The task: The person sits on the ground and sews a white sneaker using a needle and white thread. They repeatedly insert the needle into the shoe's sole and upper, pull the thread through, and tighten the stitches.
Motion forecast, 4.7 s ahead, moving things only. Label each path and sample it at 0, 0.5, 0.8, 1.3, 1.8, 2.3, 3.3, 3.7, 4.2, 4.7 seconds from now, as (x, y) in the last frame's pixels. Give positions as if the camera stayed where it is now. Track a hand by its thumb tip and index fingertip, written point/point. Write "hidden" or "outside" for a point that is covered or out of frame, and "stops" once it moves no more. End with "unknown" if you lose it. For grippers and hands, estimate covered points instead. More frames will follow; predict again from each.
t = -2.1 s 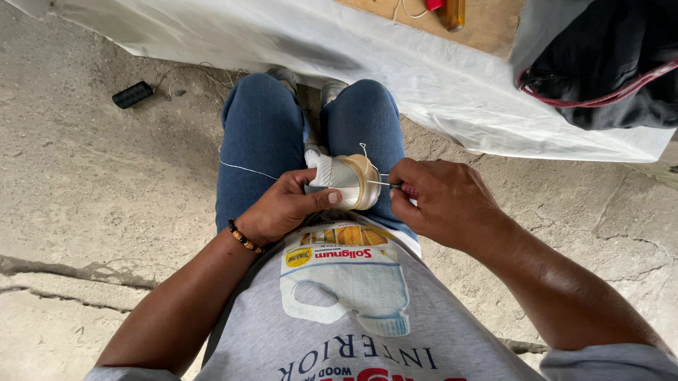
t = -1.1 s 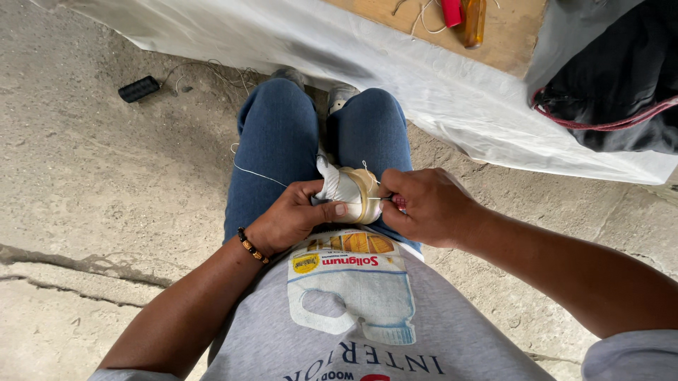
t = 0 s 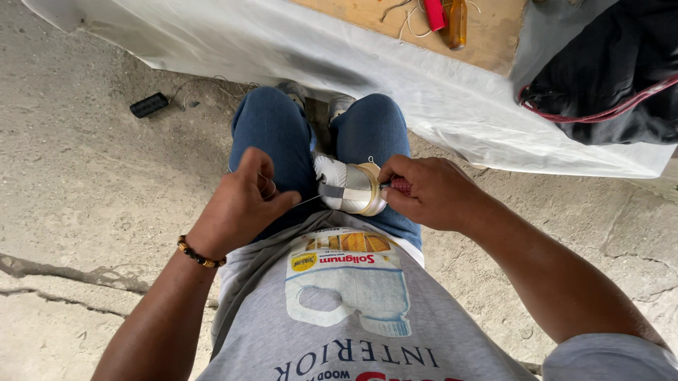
red-handled stitching awl: (396, 184) (388, 183) (388, 185) (385, 190) (399, 187) (418, 184) (401, 183) (394, 188) (381, 170) (379, 173)
white thread: (305, 200) (307, 188) (265, 173) (262, 172) (262, 174) (264, 173) (314, 180) (281, 166) (289, 171) (296, 173)
left hand: (296, 197)/(269, 175) (293, 187)/(298, 191) (336, 192)/(348, 182) (348, 202)/(365, 189) (344, 194)/(358, 176) (349, 191)/(366, 173) (310, 186)/(297, 194) (239, 157)/(228, 166) (271, 153)/(271, 143) (285, 152)/(290, 148)
right hand: (388, 192)/(386, 181) (384, 189)/(380, 178) (390, 191)/(390, 182) (379, 195)/(383, 187) (379, 195)/(401, 183) (380, 192)/(427, 181) (367, 191)/(392, 181) (369, 191)/(386, 181) (383, 172)/(379, 157) (380, 177)/(373, 166)

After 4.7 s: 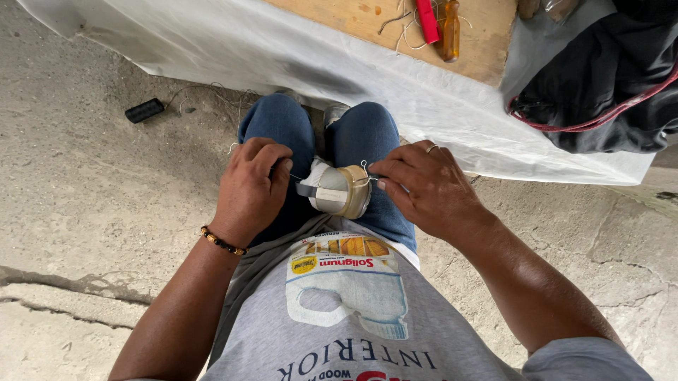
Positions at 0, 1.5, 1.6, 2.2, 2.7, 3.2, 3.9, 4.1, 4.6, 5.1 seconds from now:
white sneaker with tan sole: (336, 189) (336, 189) (343, 192) (342, 230) stops
red-handled stitching awl: (377, 177) (403, 191) (410, 197) (436, 224) (386, 179) (510, 208) (396, 181) (451, 161) (460, 155) (369, 188)
white thread: (297, 177) (377, 186) (382, 188) (375, 171) (375, 144) (412, 186) (385, 151) (373, 157) (359, 157) (355, 160)
left hand: (285, 157)/(290, 152) (310, 162)/(307, 159) (333, 175)/(331, 162) (363, 143)/(365, 149) (379, 154)/(381, 142) (382, 180)/(383, 180) (387, 146)/(404, 118) (347, 115)/(357, 109) (279, 171)/(293, 150) (288, 176)/(288, 174)
right hand: (378, 181)/(371, 170) (407, 199)/(387, 202) (420, 201)/(397, 200) (410, 237)/(410, 236) (362, 170)/(362, 177) (473, 213)/(472, 192) (367, 184)/(361, 180) (421, 161)/(420, 151) (429, 155)/(445, 117) (351, 183)/(347, 177)

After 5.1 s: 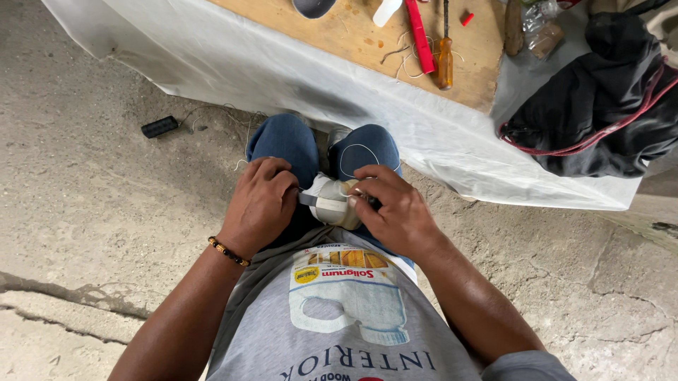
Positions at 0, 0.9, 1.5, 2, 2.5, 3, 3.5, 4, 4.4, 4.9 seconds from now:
white sneaker with tan sole: (335, 201) (338, 200) (338, 198) (335, 198) (335, 199) (346, 200) (353, 201) stops
red-handled stitching awl: (371, 200) (378, 205) (381, 198) (378, 199) (426, 188) (396, 204) (410, 210) (405, 211) stops
white thread: (358, 175) (357, 183) (362, 182) (358, 184) (371, 187) (364, 165) stops
left hand: (295, 189)/(294, 186) (271, 189)/(273, 200) (291, 187)/(271, 188) (274, 180)/(255, 192) (285, 191)/(267, 177) (341, 199)/(340, 202) (348, 204)/(350, 206) (345, 204)/(351, 199) (344, 208)/(351, 198) (349, 204)/(358, 197)
right hand: (354, 195)/(351, 189) (348, 207)/(375, 204) (349, 202)/(374, 199) (350, 200)/(375, 203) (399, 181)/(399, 180) (368, 197)/(370, 174) (402, 212)/(388, 196) (397, 215)/(390, 201) (393, 211)/(393, 203) (394, 209)/(400, 209)

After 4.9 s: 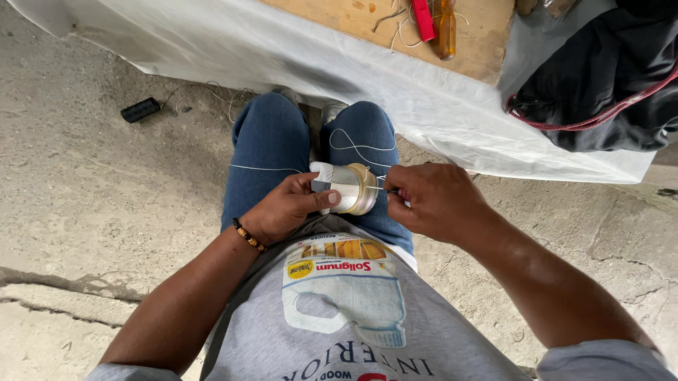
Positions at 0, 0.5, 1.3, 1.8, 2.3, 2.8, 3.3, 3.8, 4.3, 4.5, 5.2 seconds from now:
white sneaker with tan sole: (345, 188) (345, 190) (342, 189) (343, 188) (343, 188) (343, 184) (339, 165) (337, 158) (336, 157) (341, 162) (342, 181)
red-handled stitching awl: (398, 193) (396, 192) (384, 190) (382, 189) (380, 189) (380, 183) (377, 131) hidden hidden hidden (392, 172)
white thread: (354, 148) (354, 148) (354, 148) (354, 148) (354, 148) (354, 148) (354, 148) (354, 148) (354, 148) (354, 148) (296, 168)
left hand: (341, 191)/(351, 182) (339, 195)/(347, 185) (338, 190)/(343, 183) (342, 188)/(346, 187) (343, 188)/(347, 187) (347, 187)/(349, 186) (341, 134)/(336, 145) (337, 121)/(333, 128) (337, 120)/(333, 125) (309, 123)/(302, 127) (278, 166)/(286, 166)
right hand: (389, 195)/(395, 195) (384, 192)/(394, 197) (371, 190)/(380, 192) (368, 189)/(378, 191) (366, 189)/(377, 191) (371, 190)/(375, 185) (367, 151)/(371, 146) (370, 137)/(370, 132) (367, 137)/(367, 132) (374, 146)/(373, 140) (379, 180)/(378, 169)

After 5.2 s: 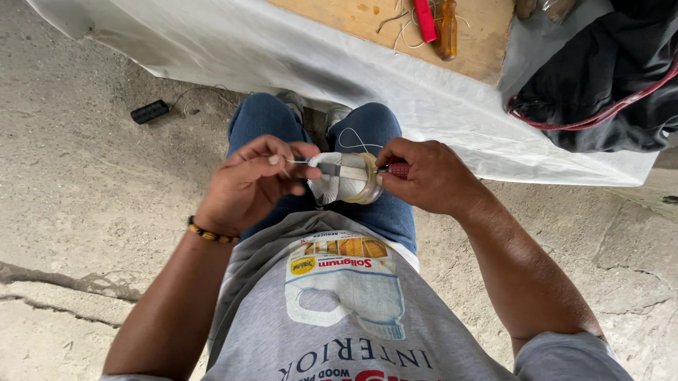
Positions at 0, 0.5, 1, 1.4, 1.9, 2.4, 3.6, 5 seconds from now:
red-handled stitching awl: (394, 169) (388, 172) (386, 179) (393, 177) (417, 168) (437, 162) (375, 161) (424, 179)
white thread: (301, 162) (258, 168) (260, 167) (261, 167) (387, 166) (389, 166) (356, 152) (377, 165)
left hand: (284, 160)/(291, 160) (335, 184)/(346, 177) (346, 187)/(363, 167) (340, 186)/(359, 173) (342, 181)/(342, 156) (322, 183)/(327, 167) (285, 140)/(288, 130) (347, 181)/(356, 158)
right hand: (382, 177)/(381, 167) (387, 181)/(387, 173) (380, 187)/(385, 176) (377, 184)/(396, 172) (372, 181)/(422, 169) (429, 161)/(427, 160) (375, 164)/(369, 151) (436, 187)/(411, 183)

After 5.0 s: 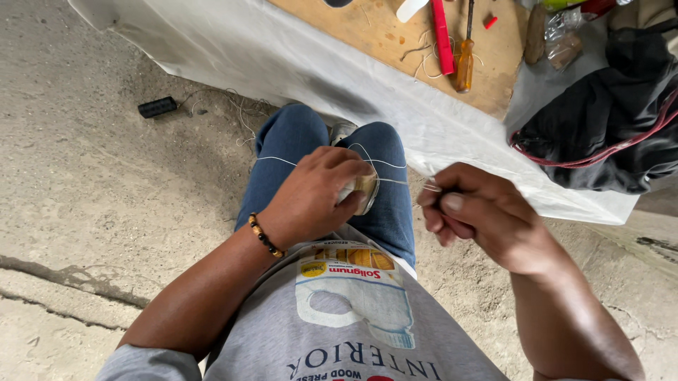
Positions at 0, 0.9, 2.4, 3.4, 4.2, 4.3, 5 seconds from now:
white sneaker with tan sole: (360, 190) (353, 195) (353, 195) (353, 195) (348, 180) (349, 181) (365, 186)
red-handled stitching awl: (441, 198) (392, 178) (629, 174) (415, 191) (385, 187) (385, 187) (410, 196)
white thread: (394, 181) (394, 147) (467, 170) (370, 180) (365, 182) (365, 182) (262, 181)
left hand: (360, 193)/(372, 172) (403, 139)/(410, 133) (297, 159)/(317, 154) (301, 187)/(307, 179) (277, 180)/(262, 193) (274, 179)/(259, 192) (353, 196)/(354, 189)
right hand: (452, 206)/(427, 200) (370, 180)/(372, 183) (563, 156)/(599, 158) (381, 187)/(390, 171) (356, 185)/(382, 185) (356, 184)/(381, 185) (382, 189)/(384, 163)

